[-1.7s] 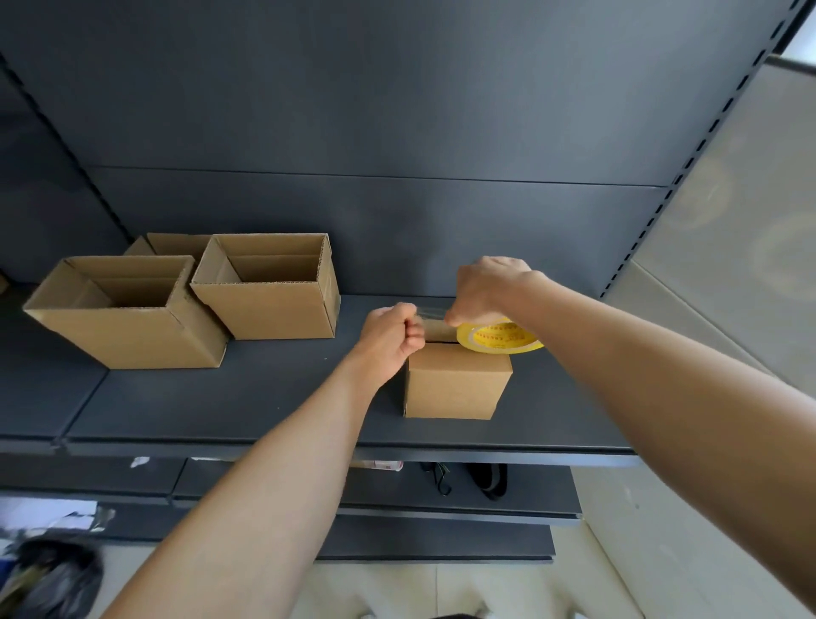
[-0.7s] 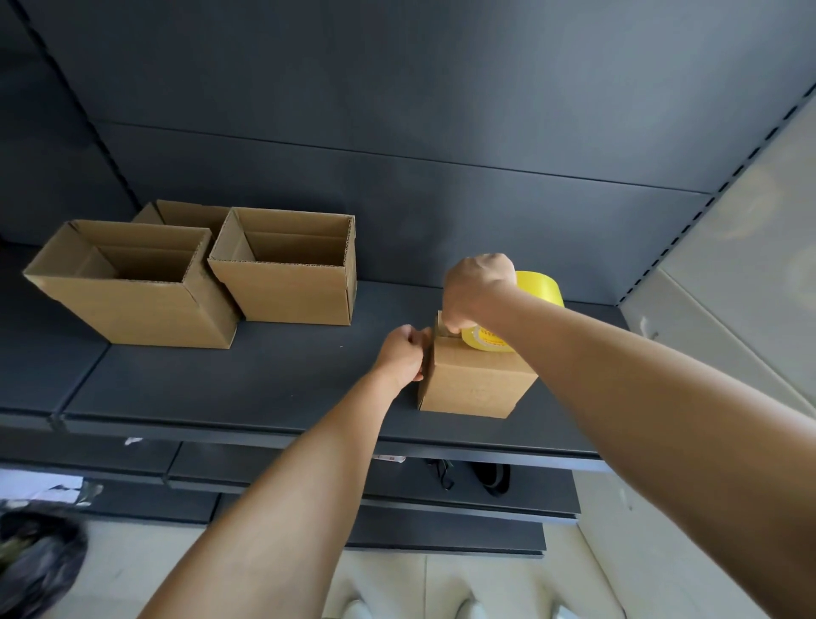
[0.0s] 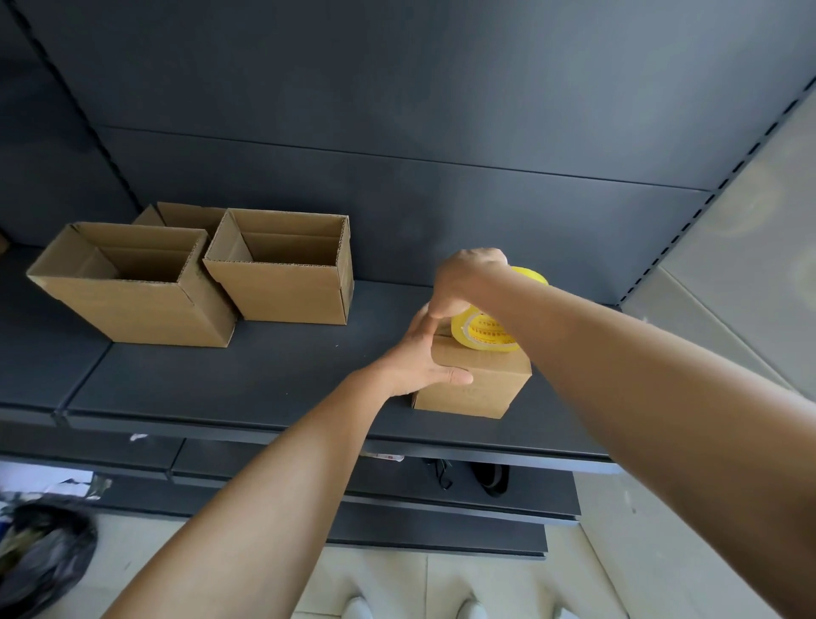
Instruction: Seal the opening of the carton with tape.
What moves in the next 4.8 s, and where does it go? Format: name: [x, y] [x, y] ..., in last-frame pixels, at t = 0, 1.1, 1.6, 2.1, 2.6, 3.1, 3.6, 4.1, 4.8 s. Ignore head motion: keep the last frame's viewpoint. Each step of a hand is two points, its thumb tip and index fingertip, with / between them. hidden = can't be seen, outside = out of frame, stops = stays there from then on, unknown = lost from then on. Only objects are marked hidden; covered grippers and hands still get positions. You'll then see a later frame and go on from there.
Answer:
small brown carton: [469, 373] [468, 357] [470, 355] [464, 357] [452, 361] [446, 349] [436, 335] [428, 319] [438, 299]
yellow tape roll: [500, 310] [569, 320] [592, 338] [567, 364] [542, 387] [521, 399] [498, 401] [461, 393] [451, 379]
left hand: [473, 375]/[447, 300] [467, 364]/[440, 302] [471, 365]/[441, 303] [442, 307]/[415, 291] [425, 296]/[421, 332] [503, 331]/[444, 303] [484, 348]/[438, 288] [458, 335]/[446, 287] [446, 342]/[437, 342]
right hand: [432, 305]/[446, 297] [512, 296]/[552, 296] [526, 329]/[575, 325] [515, 341]/[552, 348] [504, 350]/[534, 353] [488, 361]/[511, 366] [473, 386]/[483, 387] [458, 395]/[455, 390] [534, 335]/[527, 336]

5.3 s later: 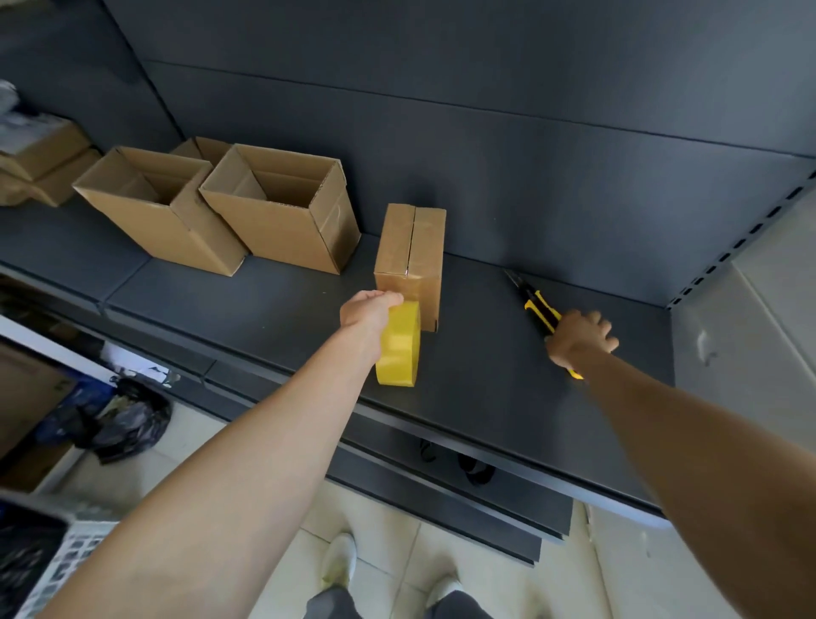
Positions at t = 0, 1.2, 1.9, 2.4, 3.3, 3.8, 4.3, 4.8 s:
small brown carton: [412, 264] [412, 264] [412, 264] [412, 264] [412, 264] [414, 261] [410, 280] [413, 290]
yellow tape roll: [398, 343] [390, 347] [429, 372] [518, 366] [533, 381] [516, 386] stops
yellow and black utility knife: [544, 316] [457, 320] [529, 336] [449, 307] stops
left hand: [407, 297]/[394, 298] [408, 296]/[391, 311] [449, 327]/[443, 325] [528, 329]/[525, 329] [417, 272]/[422, 268] [402, 242]/[378, 264] [367, 250]/[359, 257] [362, 254]/[364, 262]
right hand: [557, 342]/[578, 320] [497, 349]/[477, 316] [533, 342]/[558, 341] [539, 328]/[535, 338] [499, 363]/[509, 370] [429, 200]/[447, 195] [427, 233]/[457, 245] [459, 241]/[464, 268]

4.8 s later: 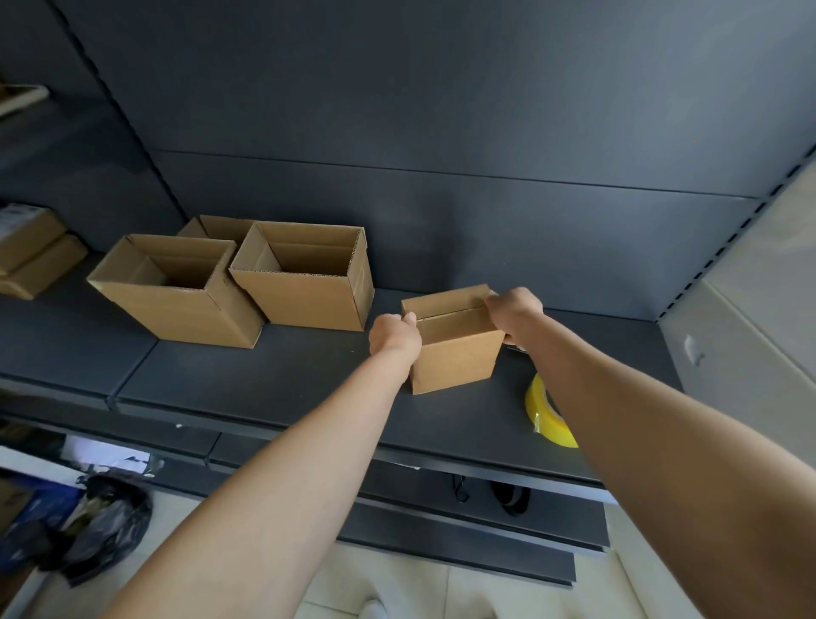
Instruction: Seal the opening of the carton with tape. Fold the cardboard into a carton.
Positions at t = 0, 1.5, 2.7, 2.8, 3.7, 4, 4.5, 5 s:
small brown carton: [454, 338] [295, 331] stops
left hand: [407, 312]/[402, 318] [259, 349]/[257, 344] [132, 435]/[123, 399] [16, 532]/[4, 490] unknown
right hand: [491, 289]/[496, 312] [307, 331]/[325, 335] [229, 384]/[218, 342] [149, 438]/[135, 392] unknown

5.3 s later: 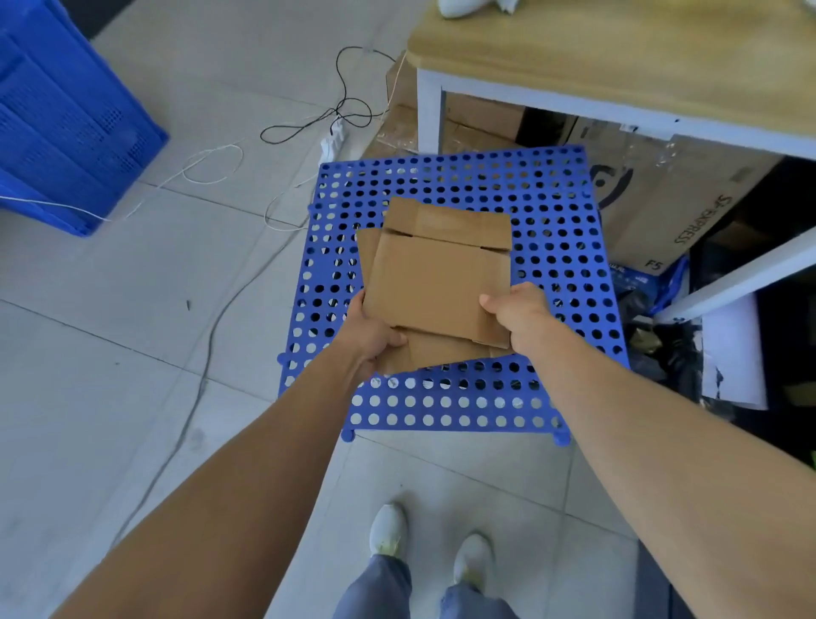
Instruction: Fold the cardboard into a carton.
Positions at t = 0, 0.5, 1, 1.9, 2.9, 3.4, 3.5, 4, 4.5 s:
brown foldable cardboard carton: [440, 274] [630, 121] hidden hidden hidden hidden hidden hidden hidden
flattened brown cardboard: [418, 325] [459, 190] hidden hidden hidden hidden hidden hidden hidden
left hand: [401, 343]/[371, 293] [387, 226]/[383, 201] outside unknown
right hand: [483, 293]/[505, 294] [755, 158]/[725, 175] unknown

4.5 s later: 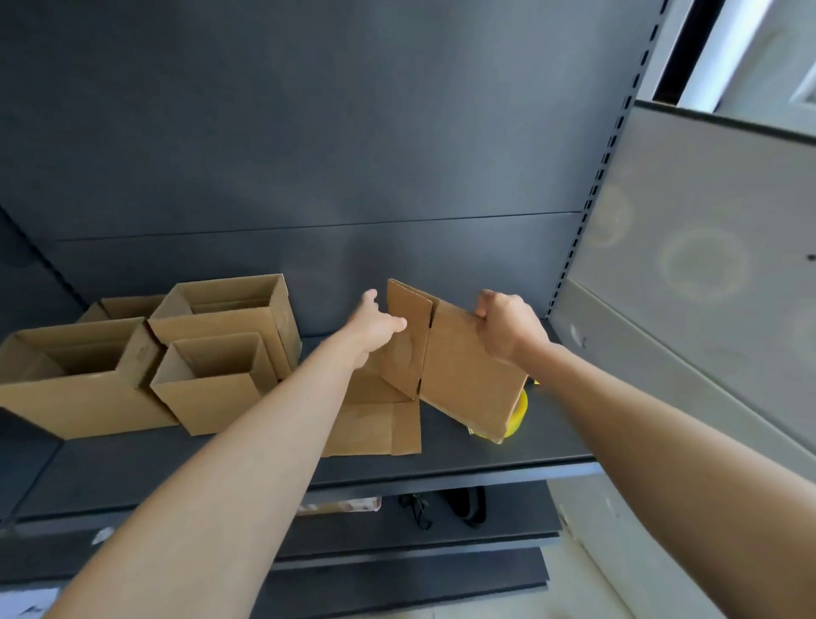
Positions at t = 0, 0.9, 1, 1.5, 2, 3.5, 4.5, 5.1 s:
brown foldable cardboard carton: [449, 357] [464, 380] [464, 379] [470, 371] [518, 368] [498, 381] [490, 383] [487, 384]
left hand: [404, 322]/[372, 287] [401, 342]/[401, 327] [400, 345]/[400, 330] [404, 345]/[403, 332] [461, 343]/[459, 328] [463, 346]/[395, 320] [441, 367]/[437, 333] [454, 362]/[455, 332]
right hand: [492, 316]/[483, 318] [526, 348]/[528, 385] [523, 351]/[524, 386] [506, 303]/[498, 331] [538, 317]/[560, 324] [503, 333]/[528, 352] [509, 321]/[528, 334] [506, 319]/[531, 340]

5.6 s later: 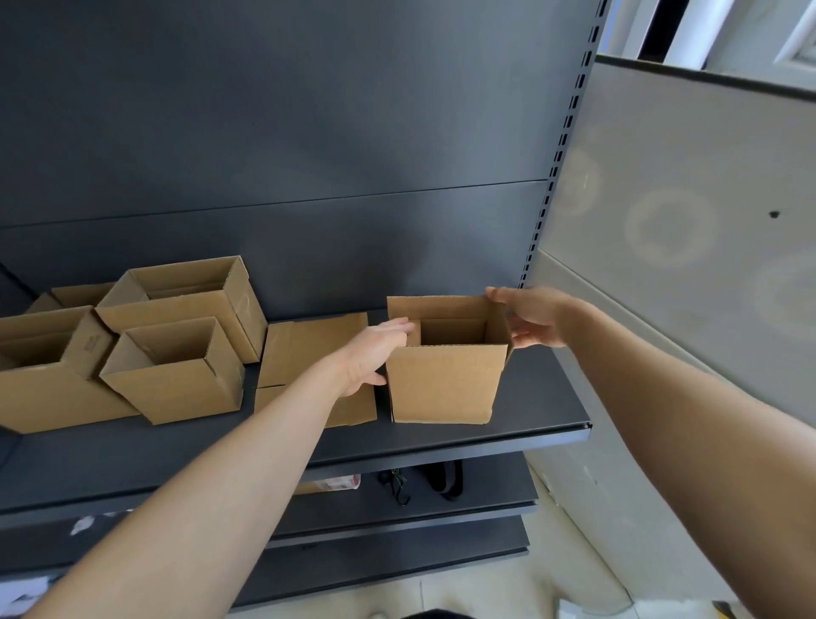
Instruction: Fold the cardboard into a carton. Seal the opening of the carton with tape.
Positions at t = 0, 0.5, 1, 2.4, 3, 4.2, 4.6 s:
left hand: [404, 343]/[415, 320] [414, 351]/[412, 311] [419, 342]/[411, 311] [418, 339]/[408, 325] [416, 348]/[392, 296] [425, 335]/[413, 337] [425, 333]/[413, 335]
right hand: [485, 295]/[483, 315] [485, 323]/[478, 321] [468, 339]/[468, 325] [469, 277]/[472, 312] [463, 302]/[470, 316] [473, 335]/[455, 331] [466, 337]/[456, 334]

